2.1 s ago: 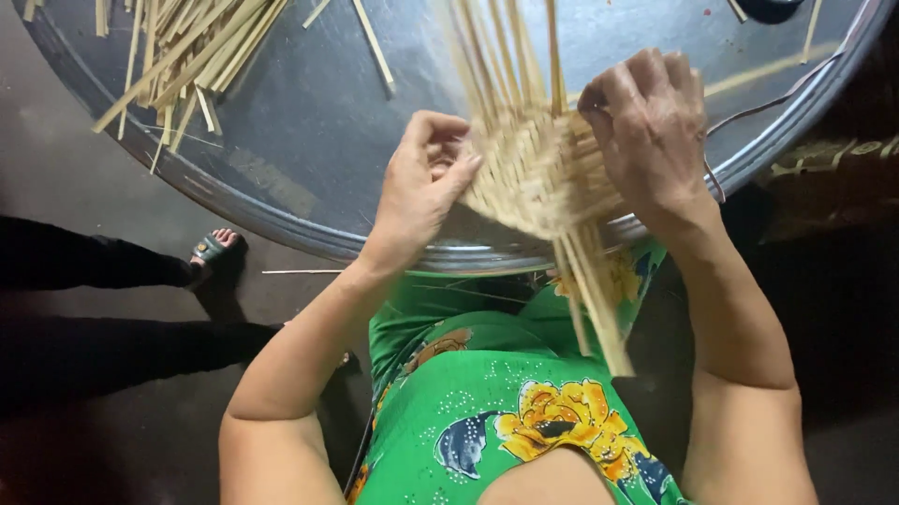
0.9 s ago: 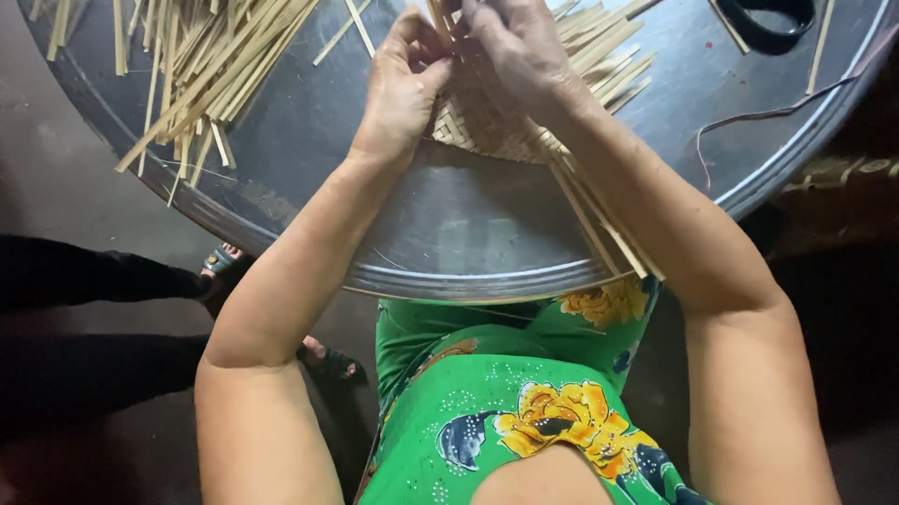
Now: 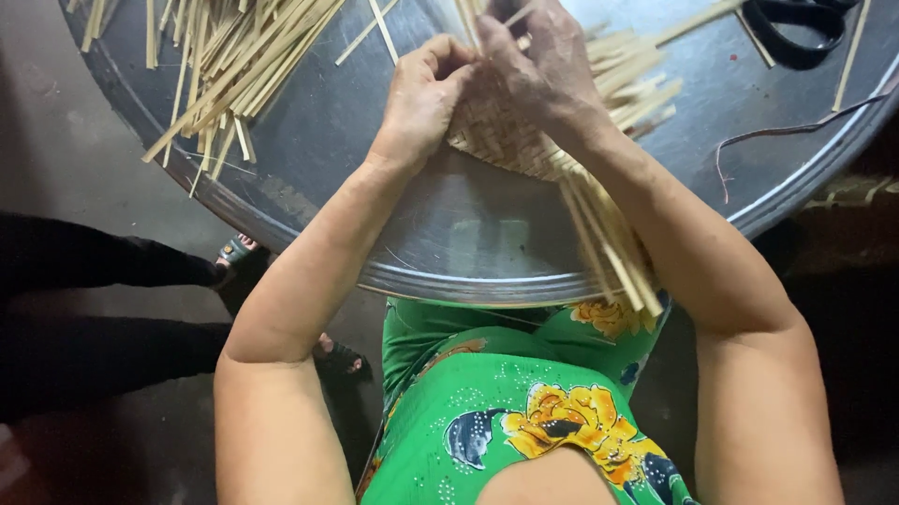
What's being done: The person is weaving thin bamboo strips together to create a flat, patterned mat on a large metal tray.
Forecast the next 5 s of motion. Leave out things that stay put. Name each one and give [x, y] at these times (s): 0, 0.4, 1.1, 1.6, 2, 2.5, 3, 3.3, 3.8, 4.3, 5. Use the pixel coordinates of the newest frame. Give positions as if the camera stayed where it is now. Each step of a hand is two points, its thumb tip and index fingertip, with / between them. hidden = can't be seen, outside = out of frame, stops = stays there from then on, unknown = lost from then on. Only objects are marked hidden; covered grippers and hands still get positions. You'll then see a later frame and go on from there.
partly woven bamboo mat: [508, 123] [511, 125] [509, 124] [512, 124] [509, 124] [509, 127] [510, 129] [514, 128] [520, 139] [533, 152] [557, 197]
left hand: [484, 63]/[477, 74] [474, 65]/[473, 70] [469, 63]/[463, 77] [482, 60]/[476, 70] [474, 57]/[473, 69] [473, 57]/[474, 69] [470, 66]/[466, 73] [458, 50]/[453, 29] [477, 63]/[488, 59] [486, 78]/[497, 88] [525, 120]/[553, 105]
right hand: [481, 16]/[485, 25] [528, 48]/[524, 46] [471, 35]/[479, 57] [493, 56]/[496, 74] [490, 47]/[505, 73] [513, 61]/[522, 75] [514, 67]/[522, 71] [511, 59]/[526, 69] [501, 17]/[490, 28] [492, 36]/[491, 49] [534, 97]/[545, 94]

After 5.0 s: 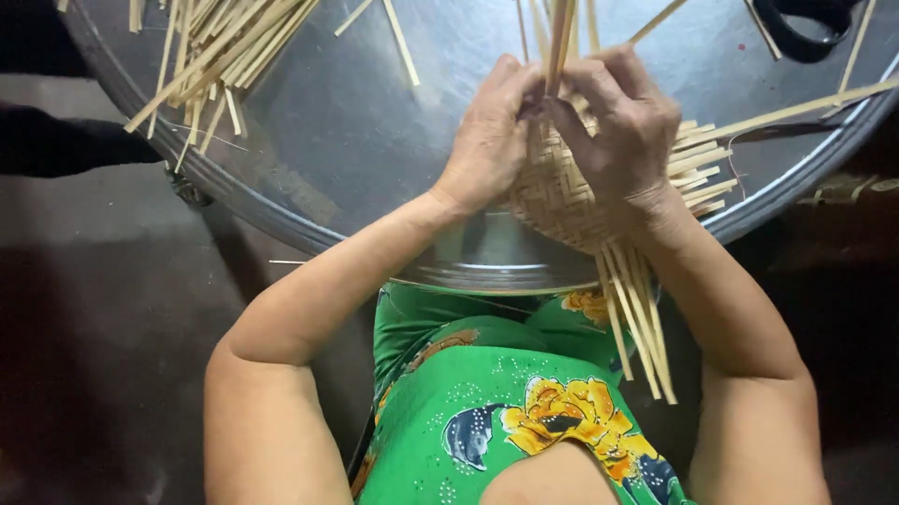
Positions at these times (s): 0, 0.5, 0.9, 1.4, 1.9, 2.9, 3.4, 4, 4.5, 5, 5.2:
partly woven bamboo mat: [565, 185] [592, 196] [591, 199] [592, 206] [594, 199] [573, 186] [569, 195] [560, 204] [558, 206] [563, 207] [547, 196]
left hand: [535, 104]/[564, 90] [544, 189]/[543, 125] [545, 188]/[547, 127] [546, 189]/[556, 137] [555, 178]/[534, 144] [544, 113]/[530, 146] [533, 129]/[513, 147] [529, 128]/[513, 149] [534, 127]/[513, 138] [536, 127]/[524, 130] [516, 111]/[487, 65]
right hand: [546, 81]/[559, 77] [583, 98]/[585, 109] [594, 117]/[590, 104] [595, 125]/[597, 139] [644, 81]/[666, 97] [570, 99]/[622, 110] [577, 104]/[605, 124] [575, 116]/[600, 129] [537, 120]/[550, 116] [555, 127]/[556, 129] [583, 105]/[591, 100]

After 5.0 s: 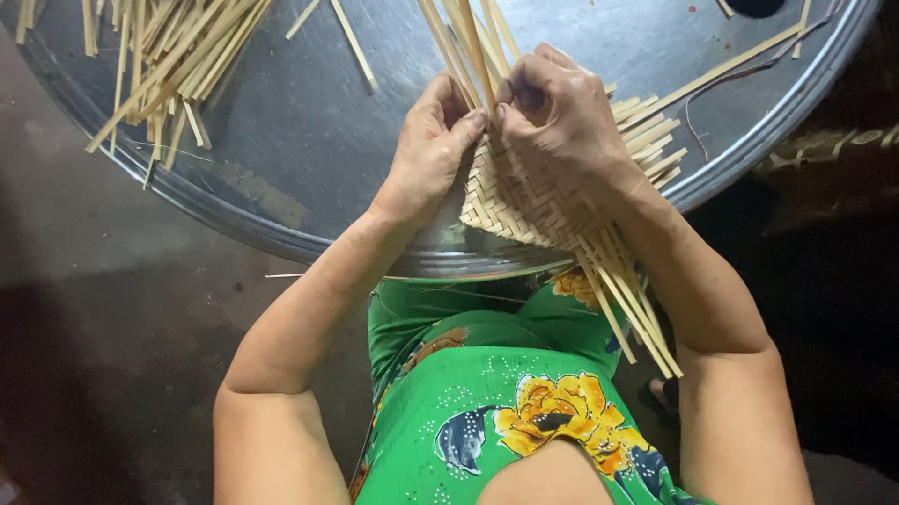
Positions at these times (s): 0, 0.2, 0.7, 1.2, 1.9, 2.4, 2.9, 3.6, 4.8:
partly woven bamboo mat: [524, 188] [508, 179] [493, 186] [494, 179] [496, 178] [499, 178] [493, 179] [497, 190] [496, 192]
left hand: [488, 110]/[476, 115] [464, 95]/[428, 52] [485, 114]/[479, 114] [471, 105]/[476, 104] [462, 113]/[475, 103] [474, 113]/[481, 113] [455, 97]/[456, 94] [483, 123]/[468, 130] [488, 141]/[463, 105]
right hand: [508, 108]/[508, 110] [535, 85]/[541, 78] [590, 35]/[562, 25] [500, 43]/[492, 39] [481, 46]/[478, 55] unknown

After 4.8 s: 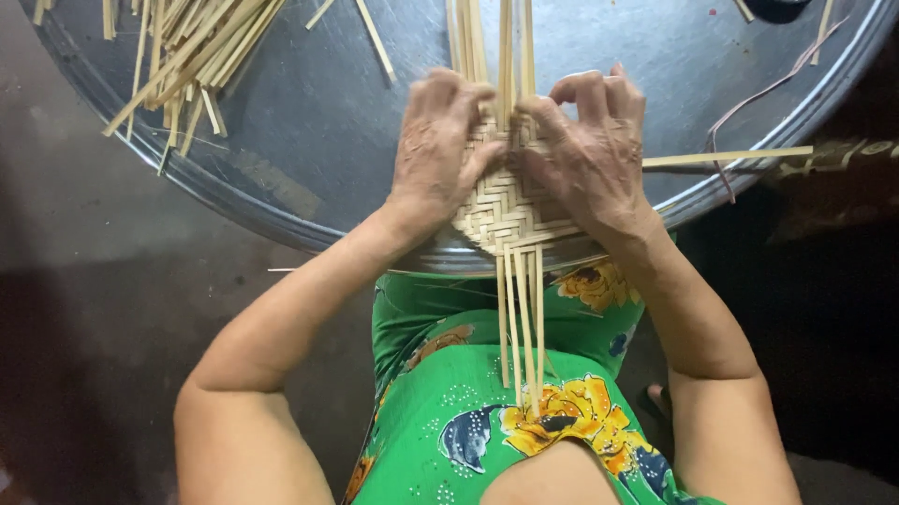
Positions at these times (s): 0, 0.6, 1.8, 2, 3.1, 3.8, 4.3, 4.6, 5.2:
left hand: [504, 137]/[481, 100] [479, 150]/[452, 117] [455, 138]/[450, 104] [449, 112]/[453, 125] [471, 124]/[458, 137] [464, 121]/[458, 132] [467, 126]/[464, 138] [465, 117]/[457, 139] [473, 140]/[462, 136]
right hand: [507, 146]/[525, 103] [488, 138]/[485, 104] [475, 153]/[499, 106] [476, 147]/[494, 109] [477, 95]/[465, 77] [471, 84]/[464, 79] [508, 119]/[500, 125] [506, 113]/[496, 117] [513, 114]/[497, 111]

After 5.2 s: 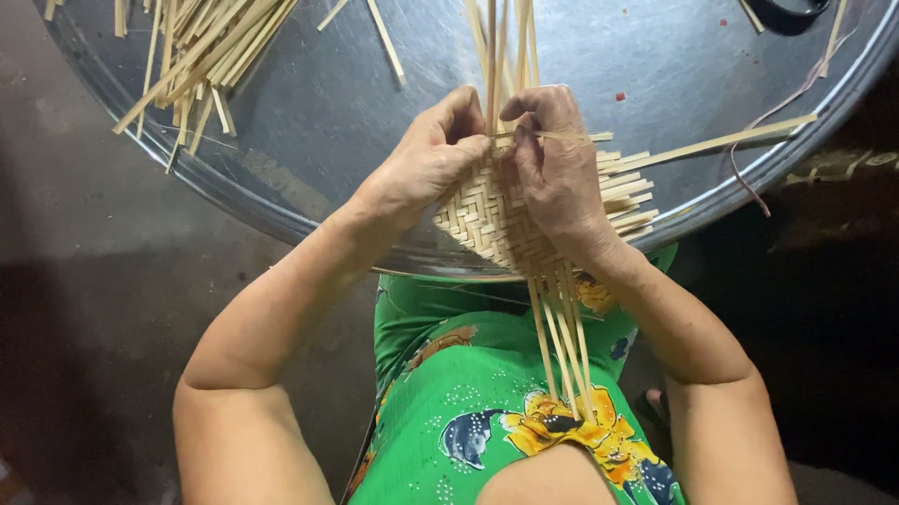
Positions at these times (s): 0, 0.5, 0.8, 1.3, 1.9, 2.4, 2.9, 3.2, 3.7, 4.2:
partly woven bamboo mat: [506, 205] [504, 203] [507, 204] [512, 202] [520, 200] [533, 188] [532, 194] [526, 199] [529, 198] [533, 203]
left hand: [483, 146]/[471, 141] [481, 113]/[455, 136] [497, 127]/[476, 145] [493, 98]/[483, 128] [488, 115]/[482, 109] [495, 116]/[503, 96] [515, 122]/[497, 133] [508, 122]/[492, 133] [505, 128]/[504, 131] [503, 132]/[509, 146]
right hand: [524, 121]/[508, 118] [532, 130]/[515, 127] [534, 126]/[516, 119] [527, 130]/[530, 132] [529, 132]/[529, 133] [537, 113]/[529, 97] [524, 83]/[523, 79] [521, 100]/[515, 113] [535, 111]/[553, 120] [541, 135]/[551, 150]

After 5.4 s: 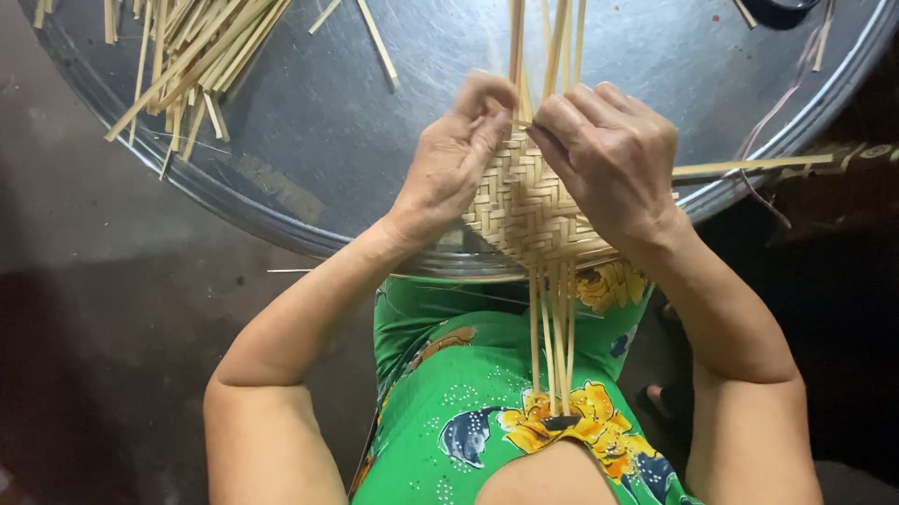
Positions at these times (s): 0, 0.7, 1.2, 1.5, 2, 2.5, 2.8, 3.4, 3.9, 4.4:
left hand: [503, 109]/[509, 103] [513, 118]/[519, 126] [512, 124]/[518, 133] [505, 119]/[518, 131] [518, 125]/[530, 106] [503, 159]/[498, 116] [500, 159]/[500, 133] [513, 141]/[522, 114] [567, 138]/[562, 115] [564, 113]/[564, 113]
right hand: [523, 115]/[550, 132] [556, 54]/[525, 6] [523, 60]/[526, 65] [546, 97]/[545, 108] [546, 130]/[547, 115] [537, 145]/[538, 105] [528, 129]/[545, 128] [561, 126]/[584, 96] [596, 32]/[570, 37] [552, 38]/[557, 57]

